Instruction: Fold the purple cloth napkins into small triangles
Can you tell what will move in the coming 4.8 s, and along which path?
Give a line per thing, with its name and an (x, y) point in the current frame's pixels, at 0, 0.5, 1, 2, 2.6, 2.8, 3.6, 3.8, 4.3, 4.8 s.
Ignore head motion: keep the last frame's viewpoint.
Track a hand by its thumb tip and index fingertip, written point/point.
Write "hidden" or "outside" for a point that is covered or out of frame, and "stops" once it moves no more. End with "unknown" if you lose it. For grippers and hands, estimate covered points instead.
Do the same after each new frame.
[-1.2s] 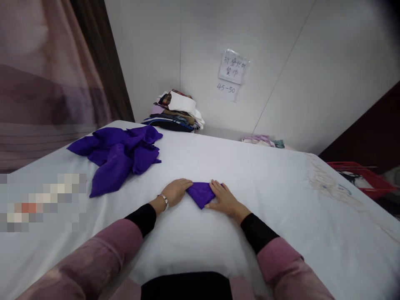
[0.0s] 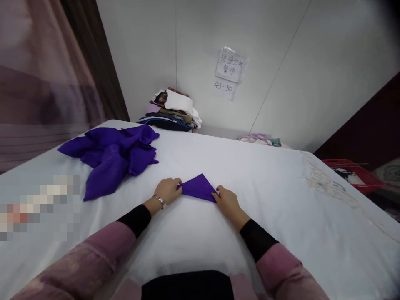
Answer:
left hand: (181, 187)/(181, 185) (207, 196)/(208, 183) (202, 197)/(208, 186) (177, 190)/(181, 180) (204, 189)/(206, 180) (202, 189)/(204, 180) (202, 189)/(206, 181) (201, 194)/(207, 186) (200, 191)/(206, 185) (202, 189)/(206, 181)
right hand: (214, 192)/(216, 191) (214, 193)/(217, 192) (188, 204)/(196, 181) (195, 210)/(205, 189) (195, 210)/(203, 189) (196, 210)/(203, 189) (206, 217)/(210, 195) (190, 196)/(196, 176) (195, 204)/(201, 183) (207, 221)/(209, 200)

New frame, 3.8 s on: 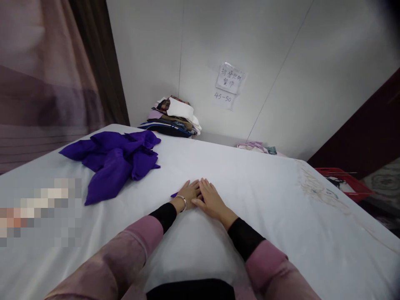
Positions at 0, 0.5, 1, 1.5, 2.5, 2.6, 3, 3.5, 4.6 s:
left hand: (202, 199)/(207, 192) (202, 197)/(207, 191) (203, 195)/(206, 186) (202, 196)/(208, 186) (189, 194)/(192, 184) (184, 195)/(187, 185) (161, 198)/(165, 189) (174, 196)/(178, 194) (169, 198)/(172, 199)
right hand: (193, 201)/(198, 181) (197, 209)/(203, 189) (208, 227)/(210, 206) (194, 191)/(198, 174) (193, 195)/(197, 180) stops

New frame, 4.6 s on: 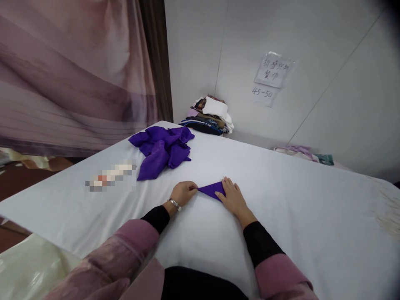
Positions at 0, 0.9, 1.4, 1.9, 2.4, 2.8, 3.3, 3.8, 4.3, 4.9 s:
triangular purple cloth napkin: (217, 190) (217, 191) (216, 190) (217, 190) (219, 190) (226, 192) stops
left hand: (195, 189)/(198, 191) (198, 191)/(201, 190) (201, 192)/(203, 192) (200, 190)/(200, 190) (197, 190)/(199, 189) (225, 191)/(227, 180) (232, 194)/(227, 177) unknown

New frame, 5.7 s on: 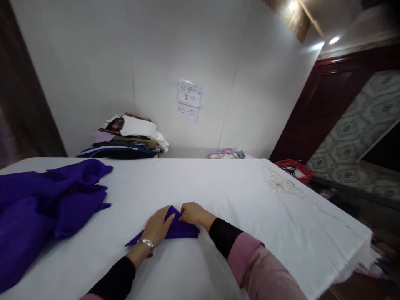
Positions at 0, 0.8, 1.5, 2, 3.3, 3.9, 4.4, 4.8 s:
triangular purple cloth napkin: (175, 225) (176, 208) (174, 239) (176, 235) (171, 238) stops
left hand: (172, 214)/(170, 207) (172, 204)/(171, 203) (171, 262)/(182, 266) (191, 253)/(187, 244) (191, 243)/(187, 250) (196, 243)/(200, 232) (201, 251)/(202, 230) (201, 252)/(203, 231)
right hand: (179, 221)/(181, 215) (184, 215)/(185, 210) (206, 220)/(201, 219) (204, 229)/(203, 232) (199, 221)/(204, 229) (200, 224)/(204, 229) (202, 224)/(204, 226) (203, 221)/(200, 218)

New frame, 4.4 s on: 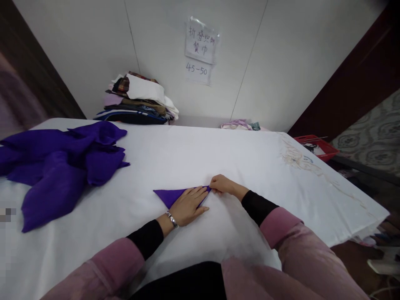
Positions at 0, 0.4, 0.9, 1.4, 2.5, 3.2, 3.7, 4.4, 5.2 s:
triangular purple cloth napkin: (180, 196) (180, 196) (184, 202) (184, 202) (184, 202) (183, 197) (190, 191) (195, 185) (201, 185)
left hand: (208, 208)/(210, 193) (208, 209)/(211, 193) (196, 204)/(200, 189) (163, 192)/(162, 180) (177, 223)/(191, 206) (189, 186)/(194, 184) (193, 183)/(196, 180) (199, 177)/(196, 176) (205, 176)/(203, 174)
right hand: (210, 188)/(212, 189) (212, 185)/(208, 182) (196, 211)/(198, 186) (196, 213)/(196, 189) (200, 211)/(200, 187) (205, 197)/(203, 201) (211, 194)/(208, 199) (212, 185)/(211, 185) (208, 178)/(206, 179)

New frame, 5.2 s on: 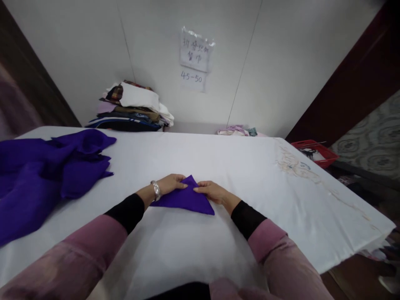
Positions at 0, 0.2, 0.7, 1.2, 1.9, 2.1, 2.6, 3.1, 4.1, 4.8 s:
triangular purple cloth napkin: (186, 197) (191, 196) (211, 186) (222, 180) (209, 180) (202, 182) (191, 187) (198, 200) (176, 213) (186, 174)
left hand: (190, 188)/(189, 186) (193, 187)/(193, 184) (197, 190)/(198, 185) (200, 186)/(199, 183) (201, 192)/(202, 171) (192, 187)/(197, 170) (189, 181)/(190, 176) (190, 188)/(190, 184) (162, 187)/(164, 188) (185, 181)/(191, 179)
right hand: (193, 191)/(193, 191) (198, 187)/(198, 186) (219, 181)/(218, 180) (229, 173)/(228, 173) (211, 172)/(211, 165) (203, 172)/(206, 160) (209, 173)/(204, 169) (205, 191)/(204, 186) (185, 196)/(183, 187) (208, 176)/(201, 180)

